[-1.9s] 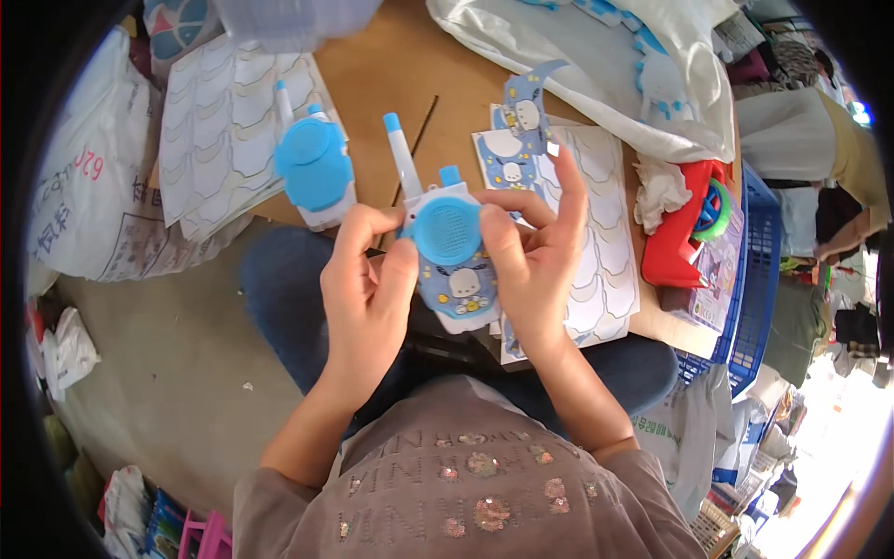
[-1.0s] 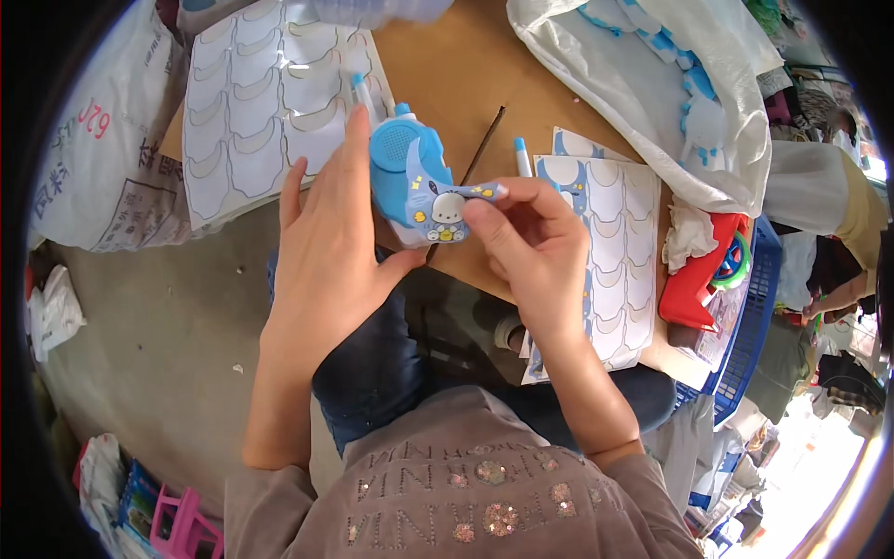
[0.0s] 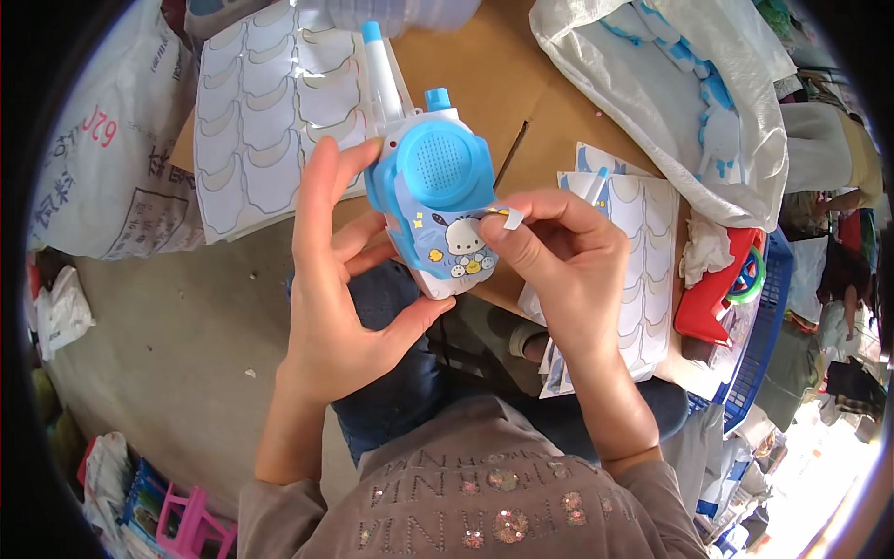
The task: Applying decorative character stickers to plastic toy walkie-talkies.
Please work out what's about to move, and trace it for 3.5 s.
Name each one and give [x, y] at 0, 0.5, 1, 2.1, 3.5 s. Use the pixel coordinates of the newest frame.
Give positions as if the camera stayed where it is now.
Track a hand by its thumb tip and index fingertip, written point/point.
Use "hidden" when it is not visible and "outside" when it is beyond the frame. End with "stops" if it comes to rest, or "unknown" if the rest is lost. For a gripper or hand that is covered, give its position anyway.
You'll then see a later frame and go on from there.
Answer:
blue and white toy walkie-talkie: [437, 198] [433, 201] [435, 200] [428, 200] [603, 349]
blue cartoon dog sticker: [460, 240] [458, 239] [456, 237] [447, 244] [597, 385]
left hand: [443, 302]/[324, 135] [443, 302]/[333, 139] [444, 299]/[336, 144] [438, 286]/[435, 222] [545, 329]/[554, 292]

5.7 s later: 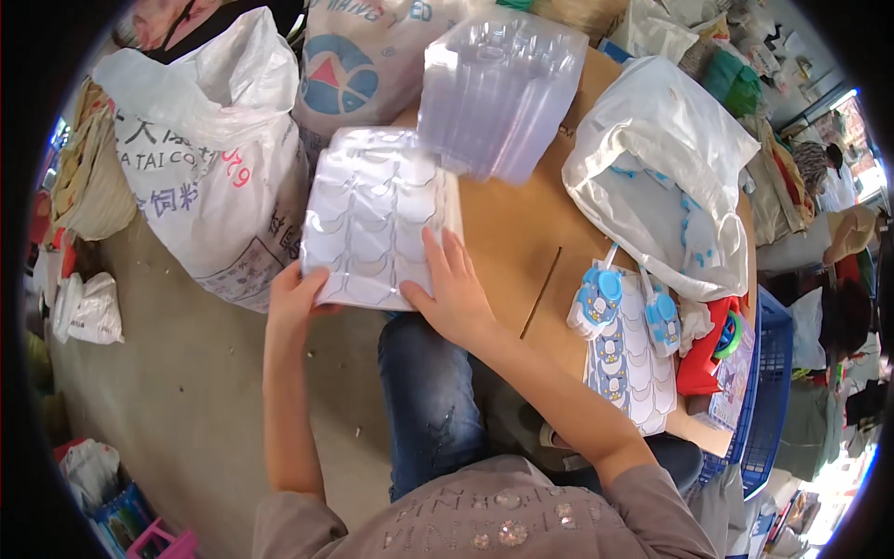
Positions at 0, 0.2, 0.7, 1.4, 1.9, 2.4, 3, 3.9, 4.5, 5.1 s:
stack of empty white sticker sheets: [377, 219] [381, 279] [415, 156] [445, 271] [467, 274] stops
left hand: [325, 268]/[332, 264] [307, 340]/[317, 333] [347, 260]/[327, 208] [420, 300]/[426, 284] [403, 346]/[403, 312] [411, 289]/[408, 269] [430, 313]/[424, 302] [422, 334]/[420, 315] [427, 308]/[422, 294] [427, 299]/[415, 273]
right hand: [413, 281]/[438, 228] [456, 266]/[494, 237] [507, 209]/[502, 170] [467, 349]/[471, 271] [563, 254]/[574, 210] [473, 317]/[474, 302] [478, 309]/[465, 294] [483, 297]/[467, 272] [473, 313]/[452, 283] [488, 307]/[455, 274]

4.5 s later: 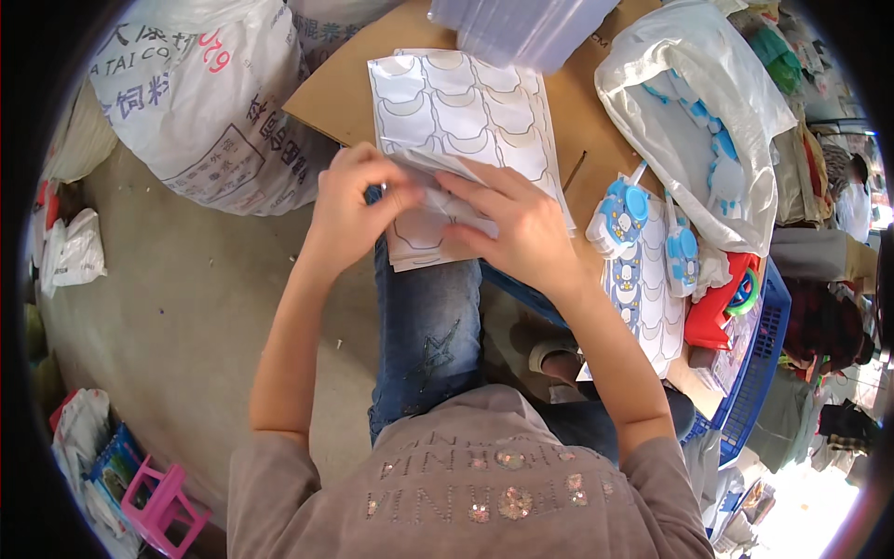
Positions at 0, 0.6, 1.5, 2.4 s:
left hand: [416, 201]/[410, 185] [416, 188]/[404, 156] [418, 192]/[408, 178] [426, 191]/[413, 185]
right hand: [472, 210]/[448, 169] [490, 204]/[453, 158] [485, 203]/[458, 166] [479, 215]/[452, 189]

